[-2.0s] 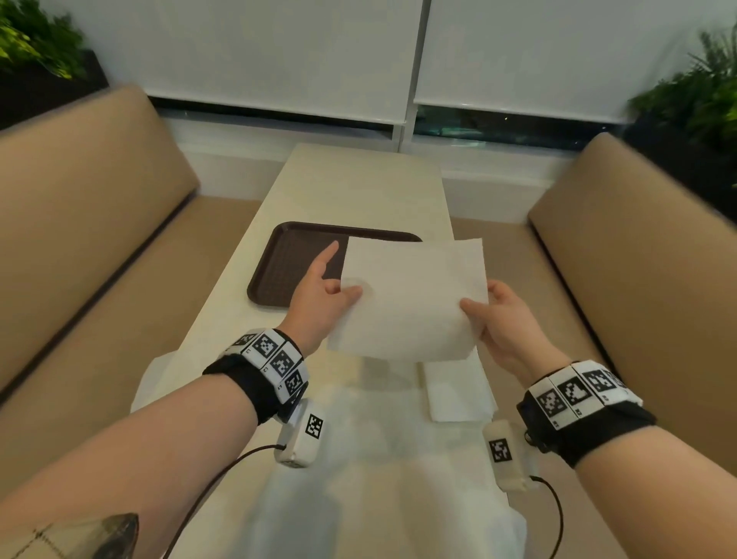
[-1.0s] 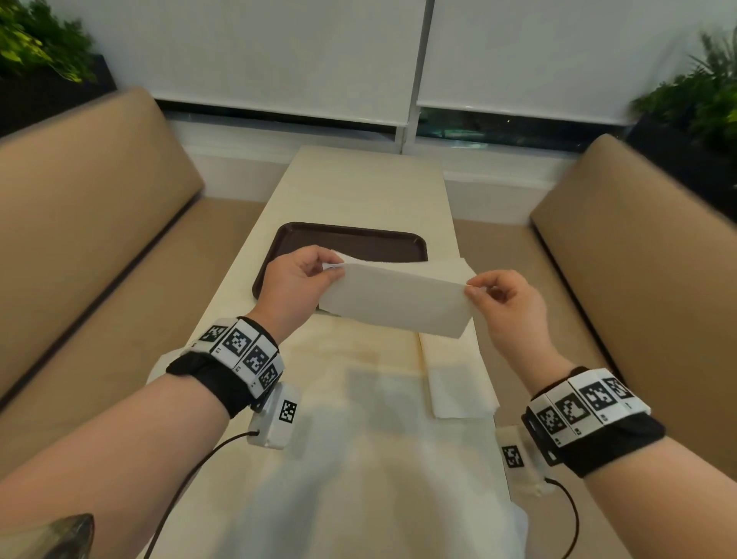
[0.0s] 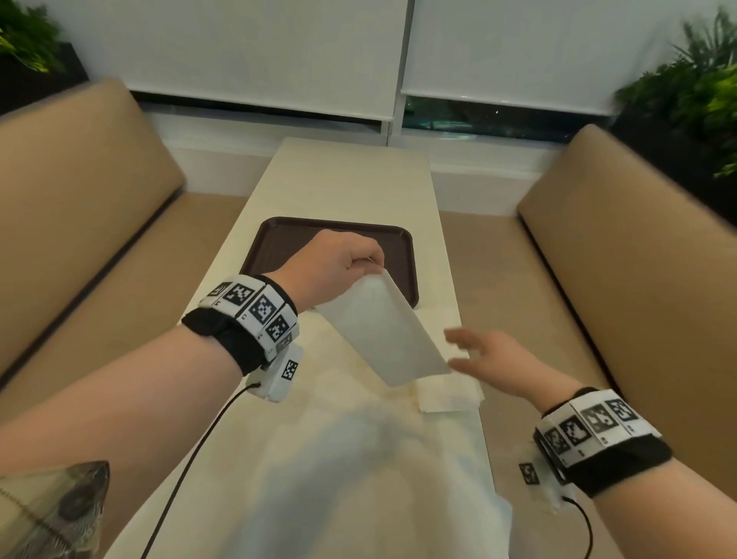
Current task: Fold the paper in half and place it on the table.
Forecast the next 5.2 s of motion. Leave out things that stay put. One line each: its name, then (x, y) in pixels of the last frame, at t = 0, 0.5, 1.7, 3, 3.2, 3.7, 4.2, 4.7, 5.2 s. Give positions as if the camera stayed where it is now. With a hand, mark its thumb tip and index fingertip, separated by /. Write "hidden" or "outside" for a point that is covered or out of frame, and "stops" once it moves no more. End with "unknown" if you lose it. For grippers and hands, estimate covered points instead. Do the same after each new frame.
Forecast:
white paper sheet: (382, 327) (466, 318) (440, 355) (424, 347) (424, 347) (424, 347) (424, 347) hidden hidden
white paper sheet: hidden hidden hidden (304, 366) (304, 366) (340, 342) (364, 326) (443, 328) (448, 349)
left hand: (375, 266)/(378, 268) (433, 290)/(410, 257) (420, 332)/(401, 330) (283, 398)/(281, 381) (287, 398)/(285, 382) (310, 344)/(301, 347) (351, 292)/(348, 295) (429, 329)/(417, 307) (427, 353)/(410, 322)
right hand: (446, 362)/(441, 338) (486, 315)/(483, 329) (455, 347)/(465, 348) (333, 380)/(351, 372) (333, 373)/(344, 376) (369, 323)/(380, 310) (406, 317)/(405, 323) (462, 336)/(458, 343) (461, 365)/(469, 370)

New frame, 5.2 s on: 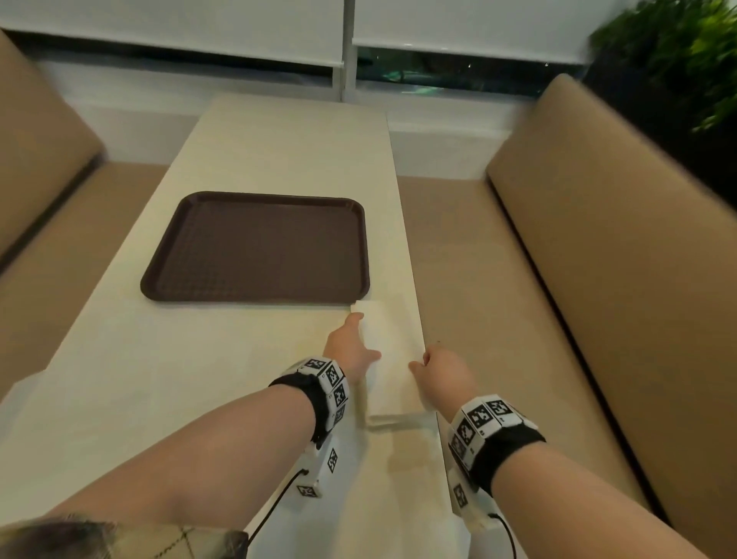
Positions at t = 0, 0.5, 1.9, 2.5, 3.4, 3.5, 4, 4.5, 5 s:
white paper sheet: (391, 360) (357, 400) (357, 400) (357, 400) hidden hidden hidden hidden hidden
white paper sheet: hidden (298, 451) (289, 398) (266, 356) (311, 369) (329, 386) (389, 347) (389, 359) (388, 358)
left hand: (377, 352)/(359, 314) (278, 329)/(270, 314) (209, 350)/(239, 344) (208, 306)/(213, 288) (311, 293)/(308, 295) (326, 297)/(328, 291) (375, 336)/(367, 315) (377, 338)/(347, 319) (380, 321)/(349, 319)
right hand: (415, 363)/(425, 369) (337, 430)/(338, 407) (361, 325)/(363, 330) (357, 347)/(358, 334) (365, 369)/(387, 395) (378, 390)/(403, 416) (419, 364)/(429, 380) (412, 376)/(425, 346) (416, 357)/(423, 349)

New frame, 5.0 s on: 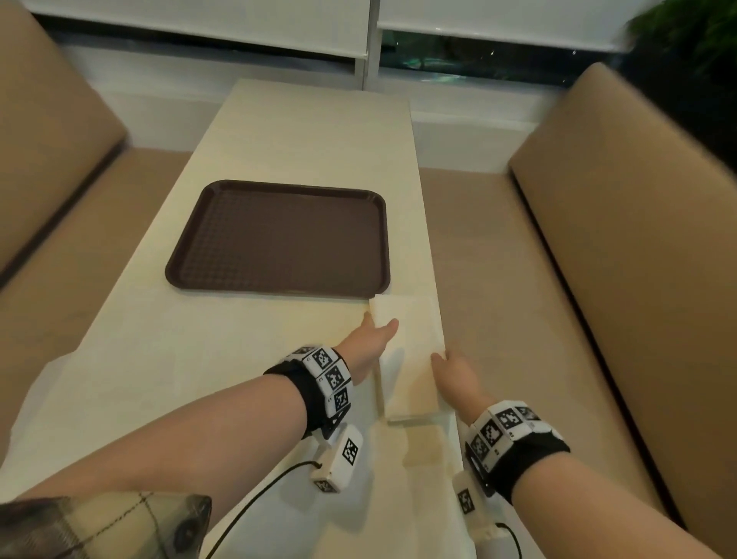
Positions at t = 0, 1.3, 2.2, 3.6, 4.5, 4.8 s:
white paper sheet: (409, 355) (381, 368) hidden hidden hidden hidden
white paper sheet: hidden (329, 526) (333, 354) (415, 356) (389, 365) (389, 365)
left hand: (402, 317)/(369, 313) (269, 380)/(274, 373) (277, 355)/(284, 280) (406, 328)/(385, 296) (305, 287)/(292, 271) (186, 331)/(182, 312)
right hand: (437, 354)/(443, 346) (348, 447)/(352, 439) (407, 311)/(436, 287) (439, 324)/(441, 330) (441, 327)/(449, 305) (280, 522)/(291, 463)

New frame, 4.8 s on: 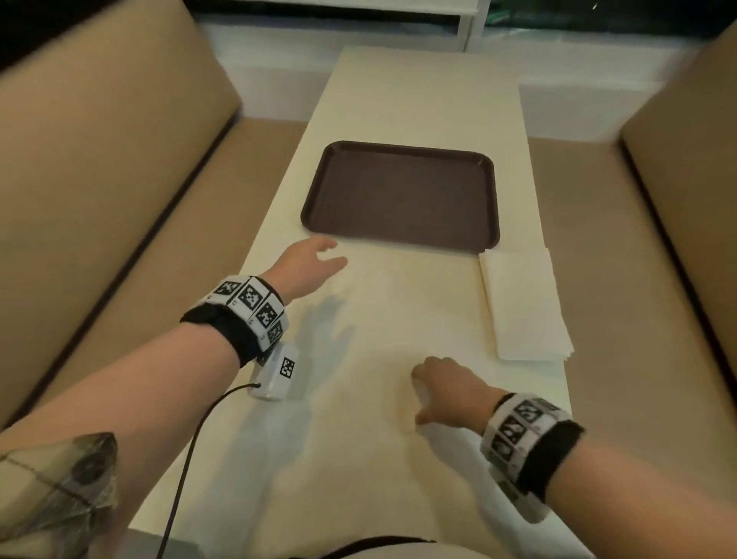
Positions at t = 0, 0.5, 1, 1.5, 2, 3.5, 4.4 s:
white paper sheet: (368, 398) (368, 398) (324, 381) (419, 338) (475, 191) (563, 260) (571, 265)
left hand: (345, 255)/(335, 243) (312, 281)/(308, 269) (316, 319)/(313, 308) (349, 333)/(340, 317) (374, 251)/(355, 222) (510, 273)/(494, 250) (495, 259)/(468, 253)
right hand: (410, 420)/(414, 380) (319, 390)/(344, 361) (399, 361)/(395, 359) (489, 296)/(474, 293) (533, 227)/(526, 215) (552, 279)/(551, 276) (552, 276)/(563, 265)

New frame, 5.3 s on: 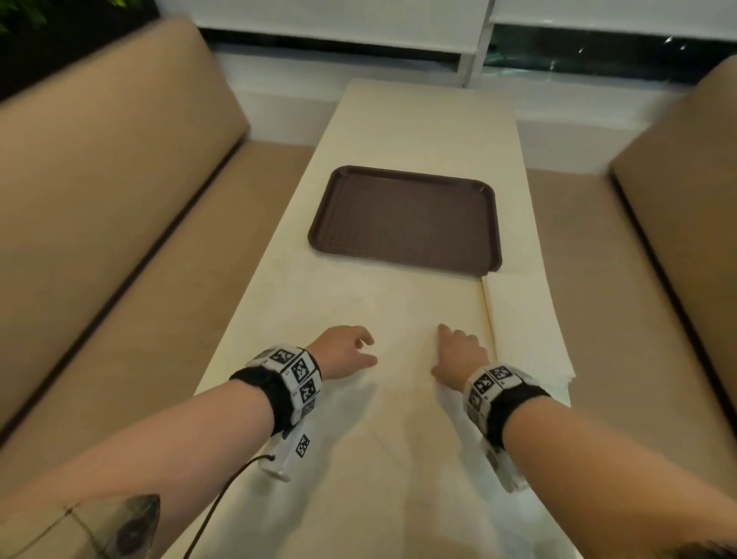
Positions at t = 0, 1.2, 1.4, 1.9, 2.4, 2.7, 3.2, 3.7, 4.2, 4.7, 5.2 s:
white paper sheet: (397, 369) (406, 333) (409, 314) (503, 336) (520, 328) (514, 318) (513, 307) (561, 292) (533, 322) (516, 322) (502, 326)
left hand: (377, 356)/(370, 341) (404, 307)/(413, 303) (405, 270)/(430, 260) (525, 306)/(517, 253) (524, 296)/(515, 280) (504, 291)/(501, 290) (489, 276)/(483, 279) (501, 285)/(485, 268) (509, 330)/(506, 327) (498, 319)/(485, 316) (413, 271)/(406, 262)
right hand: (439, 364)/(441, 331) (446, 336)/(460, 290) (476, 301)/(460, 290) (525, 264)/(520, 246) (529, 267)/(530, 223) (528, 265)/(522, 228) (553, 277)/(556, 281) (589, 304)/(580, 308) (541, 331)/(555, 318) (537, 322)/(547, 337) (465, 278)/(468, 262)

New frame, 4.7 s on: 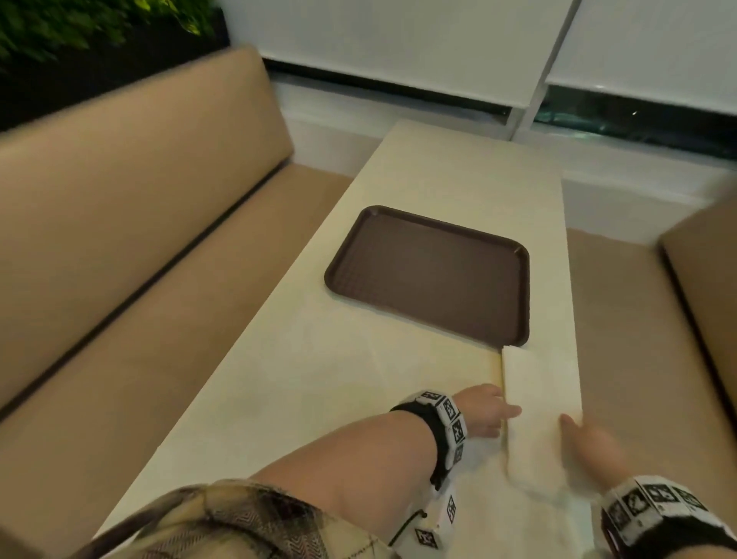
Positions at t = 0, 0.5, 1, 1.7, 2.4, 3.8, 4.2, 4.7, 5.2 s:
white paper sheet: (539, 417) (521, 429) (521, 429) (521, 429) hidden hidden hidden hidden hidden
white paper sheet: hidden hidden (332, 362) (409, 362) (607, 393) (567, 457) stops
white paper sheet: hidden hidden hidden hidden hidden (440, 487) (431, 486) (449, 390) (454, 366)
left hand: (517, 407)/(503, 397) (428, 337)/(422, 323) (313, 361)/(316, 349) (390, 350)/(386, 353) (568, 367)/(532, 322) (398, 442)/(393, 412) (388, 458)/(381, 419) (414, 345)/(427, 383) (432, 330)/(447, 340)
right hand: (563, 415)/(572, 434) (484, 356)/(491, 337) (352, 372)/(376, 365) (441, 334)/(451, 333) (630, 398)/(619, 403) (424, 521)/(463, 502) (417, 474)/(433, 478) (466, 376)/(458, 356) (466, 360)/(473, 349)

